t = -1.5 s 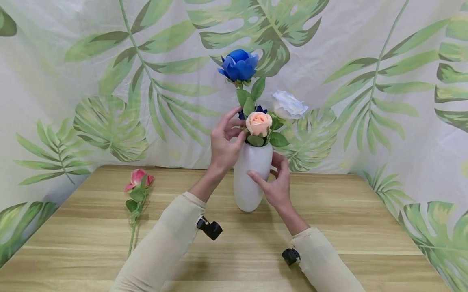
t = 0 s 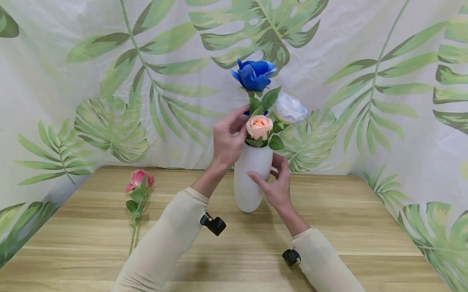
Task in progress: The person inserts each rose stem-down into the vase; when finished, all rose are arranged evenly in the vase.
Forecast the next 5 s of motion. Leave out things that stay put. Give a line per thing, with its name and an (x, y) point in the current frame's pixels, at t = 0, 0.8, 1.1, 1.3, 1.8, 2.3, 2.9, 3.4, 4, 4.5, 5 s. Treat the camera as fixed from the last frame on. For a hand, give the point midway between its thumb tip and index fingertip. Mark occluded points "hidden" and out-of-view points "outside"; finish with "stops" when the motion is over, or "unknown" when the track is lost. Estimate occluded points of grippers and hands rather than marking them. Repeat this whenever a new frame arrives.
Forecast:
bright blue rose: (254, 81) (241, 104) (239, 106) (242, 111) (235, 113) stops
pink rose: (139, 193) (139, 193) (139, 193) (139, 193) (139, 193) (139, 193) (139, 193) (139, 193) (139, 196) (145, 187) (143, 184)
left hand: (242, 116) (234, 124) (235, 128) (237, 132) (231, 139) (213, 154) (173, 171) (139, 191) (134, 214) (137, 212) (132, 220)

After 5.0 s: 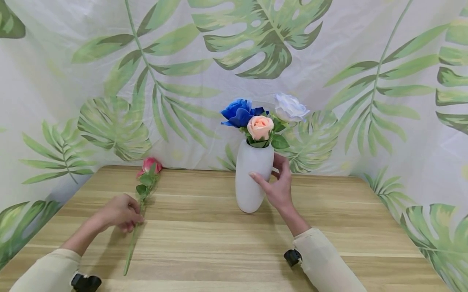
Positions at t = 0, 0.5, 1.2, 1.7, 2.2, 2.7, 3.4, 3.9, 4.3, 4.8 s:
pink rose: (147, 182) (148, 181) (175, 154) (155, 121) (157, 121) (158, 110) (138, 97) (154, 98) (159, 72) (184, 51)
left hand: (134, 219) (126, 226) (137, 209) (148, 188) (153, 191) (161, 180) (167, 172) (174, 173) (181, 167) (189, 160)

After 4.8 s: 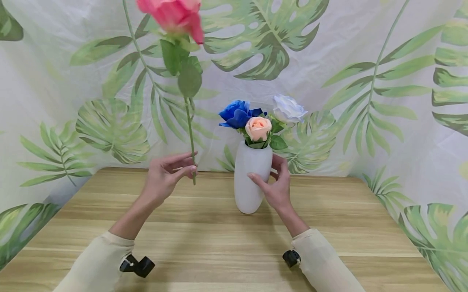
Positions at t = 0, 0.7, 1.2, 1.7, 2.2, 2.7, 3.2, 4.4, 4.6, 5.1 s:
pink rose: (181, 55) (205, 40) (191, 42) (181, 41) (190, 36) (198, 41) (221, 42) (208, 39) (205, 40) (215, 41)
left hand: (188, 161) (209, 146) (223, 141) (228, 134) (236, 130) (240, 126) (242, 129) (237, 119) (235, 116) (236, 115)

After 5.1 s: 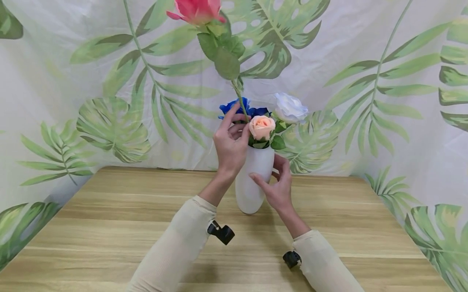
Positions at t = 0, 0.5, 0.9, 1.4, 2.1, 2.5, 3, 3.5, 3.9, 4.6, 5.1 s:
pink rose: (216, 39) (215, 47) (229, 43) (240, 46) (240, 57) (241, 66) (246, 63) (248, 70) (248, 75) (248, 85) (253, 91)
left hand: (237, 114) (236, 111) (236, 112) (236, 113) (235, 112) (235, 117) (235, 112) (235, 118) (235, 121) (235, 124) (237, 130)

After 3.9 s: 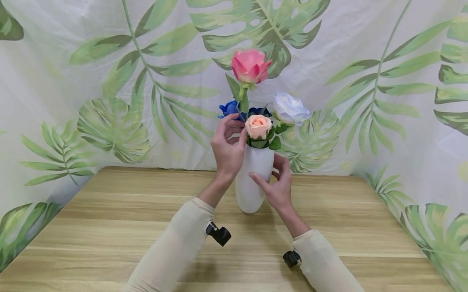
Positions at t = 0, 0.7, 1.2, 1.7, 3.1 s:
pink rose: (248, 75) (248, 85) (253, 91) (254, 90) (263, 101)
left hand: (235, 122) (235, 124) (237, 130) (235, 128) (240, 134)

